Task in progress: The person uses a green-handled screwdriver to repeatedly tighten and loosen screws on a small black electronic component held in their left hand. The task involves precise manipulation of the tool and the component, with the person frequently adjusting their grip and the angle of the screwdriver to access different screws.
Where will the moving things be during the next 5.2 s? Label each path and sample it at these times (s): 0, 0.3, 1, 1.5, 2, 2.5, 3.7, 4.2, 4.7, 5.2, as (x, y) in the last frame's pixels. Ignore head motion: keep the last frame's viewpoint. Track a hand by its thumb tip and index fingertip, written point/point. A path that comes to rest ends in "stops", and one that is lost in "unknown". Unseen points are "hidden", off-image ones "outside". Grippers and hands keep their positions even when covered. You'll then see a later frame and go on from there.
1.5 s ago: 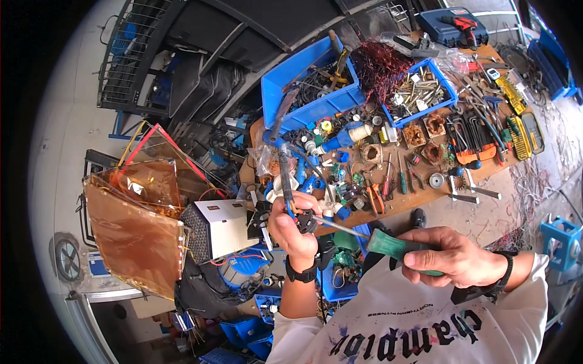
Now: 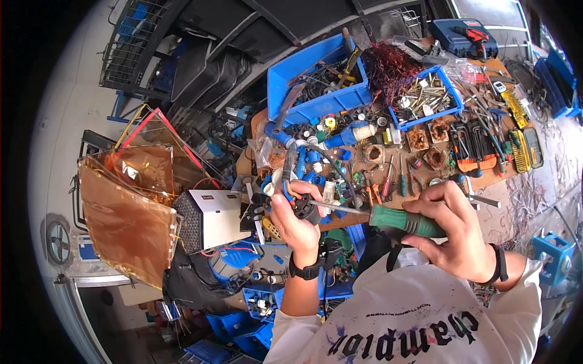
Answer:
green-handled screwdriver: (385, 217) (388, 218) (388, 215) (392, 215) (384, 206) (306, 197) (220, 226) (210, 231) (204, 246) (202, 244)
black electrical component with cable: (303, 209) (309, 207) (309, 208) (311, 204) (309, 205) (287, 194) (265, 210) (266, 211) (266, 217) (266, 221)
left hand: (271, 196)/(306, 190) (274, 193)/(309, 188) (274, 195)/(306, 188) (274, 192)/(307, 186) (274, 192)/(306, 186) (260, 183)/(283, 178) (250, 193)/(265, 198) (250, 191)/(266, 198) (250, 195)/(268, 203) (250, 199)/(270, 208)
right hand: (410, 240)/(414, 207) (409, 241)/(414, 208) (416, 245)/(430, 206) (423, 268)/(448, 215) (416, 240)/(444, 207) (330, 223)/(345, 177) (238, 242)/(204, 239) (220, 259)/(198, 239) (217, 281)/(186, 265) (216, 281)/(181, 255)

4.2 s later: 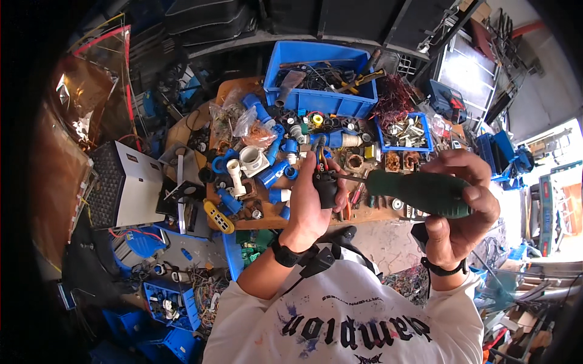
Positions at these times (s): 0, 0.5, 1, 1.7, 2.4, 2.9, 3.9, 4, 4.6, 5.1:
green-handled screwdriver: (390, 185) (395, 208) (402, 203) (398, 205) (400, 218) (394, 220) (403, 215) (404, 217) (397, 220) (389, 231)
black electrical component with cable: (325, 185) (328, 191) (328, 197) (329, 200) (331, 200) (332, 204) (328, 206) (329, 205) (324, 209) (323, 210)
left hand: (305, 153)/(332, 167) (311, 157)/(339, 174) (310, 162)/(339, 181) (314, 164)/(340, 184) (316, 162)/(343, 183) (319, 165)/(343, 188) (317, 168)/(341, 191) (317, 167)/(341, 190) (313, 171)/(337, 194) (312, 174)/(334, 196)
right hand: (416, 229)/(464, 186) (421, 265)/(473, 224) (418, 265)/(483, 204) (424, 255)/(482, 210) (418, 279)/(469, 237) (420, 272)/(465, 250) (444, 265)/(490, 221) (446, 270)/(485, 229) (409, 283)/(464, 210) (393, 286)/(422, 250)

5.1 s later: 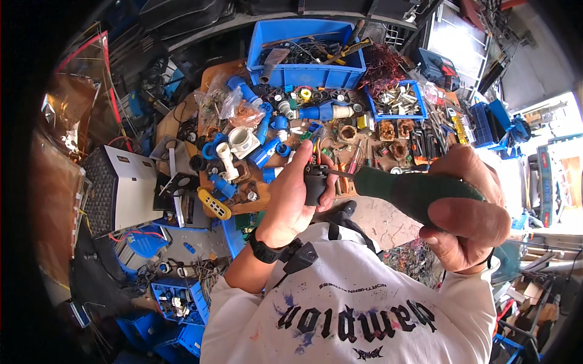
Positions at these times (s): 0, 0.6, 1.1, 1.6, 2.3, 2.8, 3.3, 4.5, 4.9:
green-handled screwdriver: (387, 187) (389, 195) (398, 194) (397, 197) (394, 190) (391, 194) (388, 189) (385, 192) (389, 186)
black electrical component with cable: (315, 180) (310, 182) (320, 188) stops
left hand: (300, 143)/(325, 163) (295, 145)/(322, 166) (306, 150)/(331, 171) (306, 151)/(329, 174) stops
right hand: (400, 254)/(430, 206) (412, 253)/(458, 203) (415, 272)/(459, 173) (441, 258)/(469, 169) (439, 249)/(466, 175) (432, 247)/(471, 168) (434, 261)/(470, 157) (410, 243)/(456, 165) (441, 239)/(474, 171)

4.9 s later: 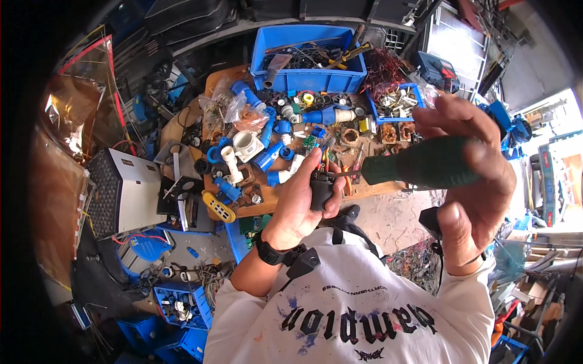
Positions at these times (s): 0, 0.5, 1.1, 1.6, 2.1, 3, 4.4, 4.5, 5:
green-handled screwdriver: (392, 168) (392, 168) (389, 173) (393, 172) (396, 160) (396, 154) (400, 148) (397, 147) (394, 145)
right hand: (443, 219)/(468, 150) (444, 223)/(472, 125) (435, 236)/(456, 158) (444, 248)/(458, 148) (441, 214)/(462, 100) (444, 204)/(475, 89) (465, 178)/(467, 86) (440, 190)/(462, 99) (440, 185)/(463, 100)

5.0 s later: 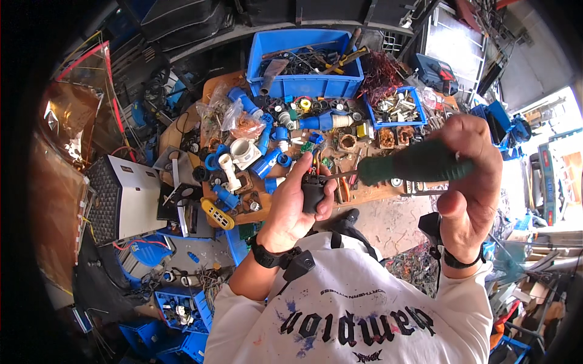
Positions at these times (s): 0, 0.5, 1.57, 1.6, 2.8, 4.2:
green-handled screwdriver: (384, 167) (386, 176) (380, 172) (378, 175) (419, 182) (435, 187)
black electrical component with cable: (313, 189) (313, 190) (296, 178) (295, 177) (342, 154) (386, 140)
right hand: (431, 208)/(459, 118) (426, 220)/(448, 135) (416, 191)/(420, 166) (413, 197)/(415, 174) (427, 196)/(429, 182) (447, 196)/(441, 191)

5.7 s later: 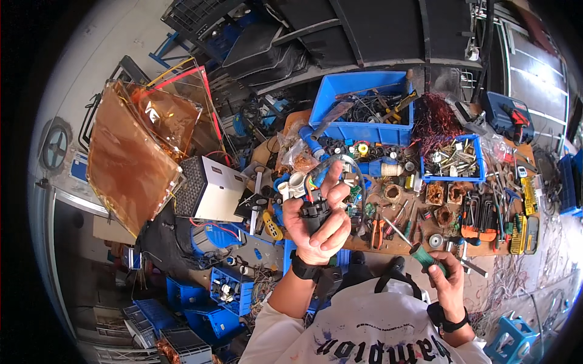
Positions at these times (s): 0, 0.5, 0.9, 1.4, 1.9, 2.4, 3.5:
green-handled screwdriver: (420, 254) (424, 255) (426, 256) (425, 257) (417, 260) (376, 247) (326, 227)
black electrical component with cable: (314, 212) (341, 221) (343, 225) (344, 218) (333, 229) (302, 228) (293, 236)
left hand: (293, 198)/(339, 165) (350, 237)/(354, 176) (349, 241)/(359, 183) (341, 223)/(355, 181) (325, 206)/(351, 213) (304, 222)/(325, 219) (298, 238)/(306, 239)
right hand: (430, 266)/(430, 259) (434, 267)/(433, 262) (438, 269)/(437, 262) (434, 270)/(434, 263) (426, 278)/(426, 265) (370, 277)/(382, 255) (298, 239)/(309, 236)

